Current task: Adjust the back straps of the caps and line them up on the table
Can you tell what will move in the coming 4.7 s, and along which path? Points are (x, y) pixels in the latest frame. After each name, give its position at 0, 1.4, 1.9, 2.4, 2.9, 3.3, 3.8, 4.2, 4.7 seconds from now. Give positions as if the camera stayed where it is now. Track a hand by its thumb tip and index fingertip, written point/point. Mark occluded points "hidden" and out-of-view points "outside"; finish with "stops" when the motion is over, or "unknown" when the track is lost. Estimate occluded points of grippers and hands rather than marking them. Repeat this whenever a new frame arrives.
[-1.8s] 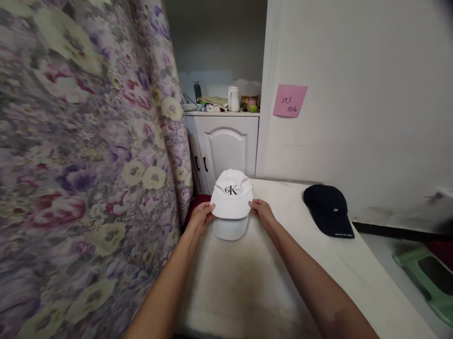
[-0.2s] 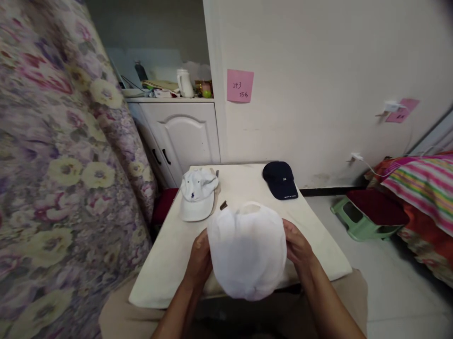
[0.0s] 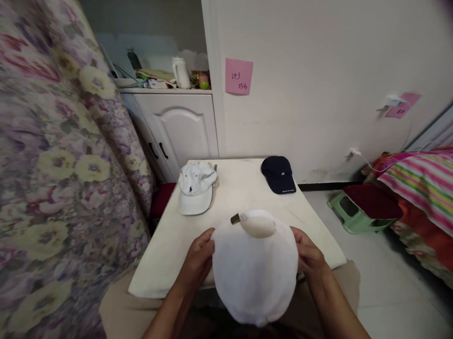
white CK baseball cap: (255, 268) (283, 335) (284, 338) outside (276, 331) (278, 335) (278, 328) stops
left hand: (219, 241)/(224, 239) (255, 296)/(256, 303) (260, 294)/(258, 298) (262, 300)/(262, 296) (237, 292)/(238, 299) (240, 292)/(239, 301) (241, 289)/(238, 298) stops
right hand: (290, 247)/(276, 236) (293, 300)/(288, 297) (265, 303)/(268, 284) (258, 301)/(261, 286) (282, 263)/(281, 270) (265, 280)/(268, 290) (257, 282)/(268, 290) (256, 285)/(267, 293) (258, 278)/(267, 285)

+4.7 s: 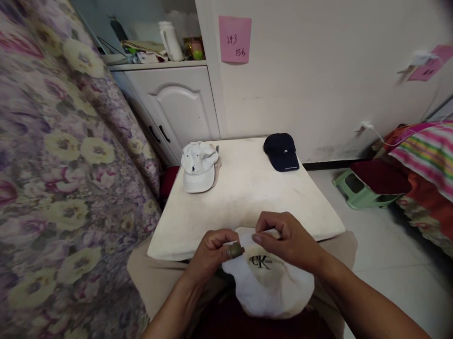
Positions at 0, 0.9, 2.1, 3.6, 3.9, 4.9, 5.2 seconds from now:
white CK baseball cap: (269, 278) (269, 276) (272, 275) (272, 275) (274, 275) (282, 274) (280, 275)
left hand: (239, 247)/(237, 253) (241, 244)/(239, 248) (243, 246)/(246, 248) (250, 240)/(250, 248) (253, 238)/(251, 248) (258, 248)/(255, 250) (255, 254)/(250, 235)
right hand: (253, 239)/(261, 244) (249, 238)/(255, 243) (250, 237)/(256, 242) (260, 232)/(264, 238) (260, 234)/(260, 236) (272, 247)/(269, 236) (271, 248)/(267, 236)

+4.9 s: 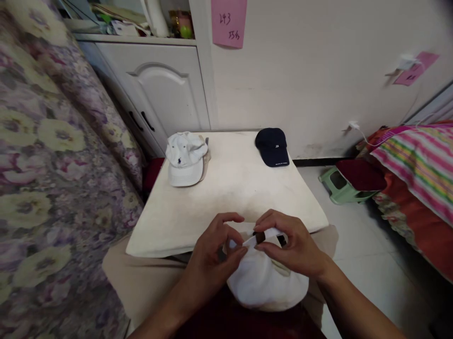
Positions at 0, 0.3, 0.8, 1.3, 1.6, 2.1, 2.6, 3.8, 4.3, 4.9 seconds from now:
white CK baseball cap: (268, 273) (266, 274) (264, 272) (262, 270) (262, 272) (264, 272) (265, 273) (258, 270) (254, 261) (251, 249)
left hand: (244, 246)/(241, 248) (241, 253)/(237, 233) (241, 244)/(245, 243) (235, 236)/(239, 242) (248, 245)/(245, 245) (249, 242)/(245, 246) (248, 239)/(247, 250) (245, 234)/(241, 243) (231, 216)/(228, 225) (217, 203)/(225, 202)
right hand: (258, 245)/(255, 234) (257, 246)/(254, 234) (256, 246)/(256, 232) (254, 240)/(256, 229) (250, 245)/(250, 234) (249, 247)/(250, 239) (249, 247)/(252, 241) (267, 222)/(262, 217) (276, 224)/(264, 215) (271, 192)/(265, 189)

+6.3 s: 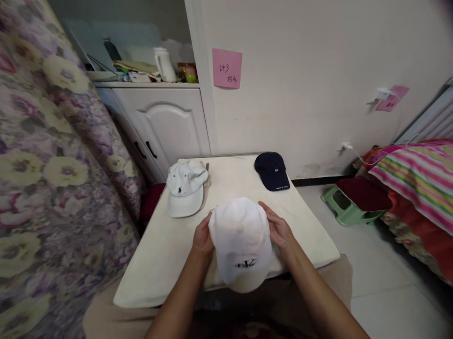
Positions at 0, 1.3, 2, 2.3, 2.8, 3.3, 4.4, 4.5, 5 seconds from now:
white CK baseball cap: (241, 243) (267, 312) outside outside outside outside outside outside (272, 330)
left hand: (215, 214)/(223, 207) (219, 256)/(235, 265) (255, 307)/(251, 305) (262, 315)/(255, 313) (261, 309)/(253, 313) (259, 301)/(257, 293) (263, 298)/(248, 301) (258, 291)/(246, 295) (239, 280)/(240, 268)
right hand: (265, 216)/(261, 204) (303, 263)/(292, 246) (291, 297)/(276, 276) (293, 309)/(278, 287) (289, 296)/(286, 282) (292, 289)/(287, 278) (291, 278)/(278, 265) (294, 278)/(278, 265) (287, 246)/(278, 238)

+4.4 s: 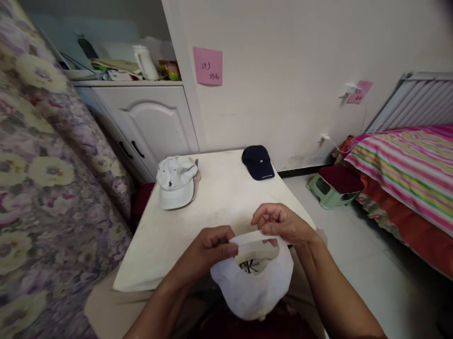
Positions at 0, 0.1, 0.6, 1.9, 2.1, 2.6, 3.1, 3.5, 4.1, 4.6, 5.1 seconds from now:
white CK baseball cap: (253, 277) (251, 274) (248, 271) (240, 259) (240, 260) (241, 263) (241, 262) (241, 258) (240, 253) (238, 247) (234, 241)
left hand: (240, 249)/(231, 256) (236, 244)/(229, 252) (221, 239)/(224, 234) (215, 238)/(216, 234) (215, 238)/(216, 234) (215, 240)/(217, 236) (216, 236)/(218, 233) (216, 232)/(218, 229) (215, 230)/(220, 224) (217, 222)/(222, 219) (215, 218)/(218, 214)
right hand: (261, 233)/(253, 227) (264, 232)/(253, 227) (260, 213)/(255, 210) (256, 223)/(248, 217) (256, 223)/(248, 216) (258, 231)/(248, 220) (259, 230)/(247, 222) (257, 225)/(247, 219) (254, 219)/(247, 213) (249, 213)/(244, 209) (251, 214)/(244, 208)

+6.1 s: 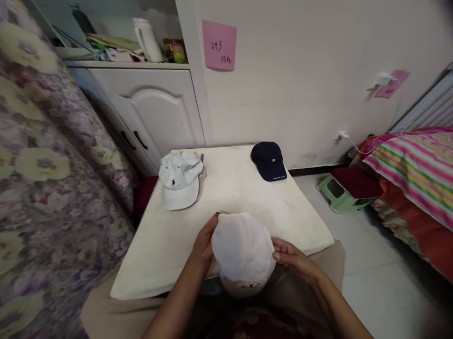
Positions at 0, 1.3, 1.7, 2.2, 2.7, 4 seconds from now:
white CK baseball cap: (243, 252) (243, 239) (249, 248) (246, 243) (246, 254) (242, 254)
left hand: (222, 218)/(224, 215) (219, 209)/(227, 205) (223, 216)/(232, 208) (222, 225)/(231, 223) (218, 224)/(233, 221) (213, 227)/(222, 227)
right hand: (274, 253)/(262, 241) (267, 230)/(260, 226) (270, 226)/(258, 226) (271, 211)/(249, 215) (271, 214)/(247, 219) (270, 209)/(242, 212)

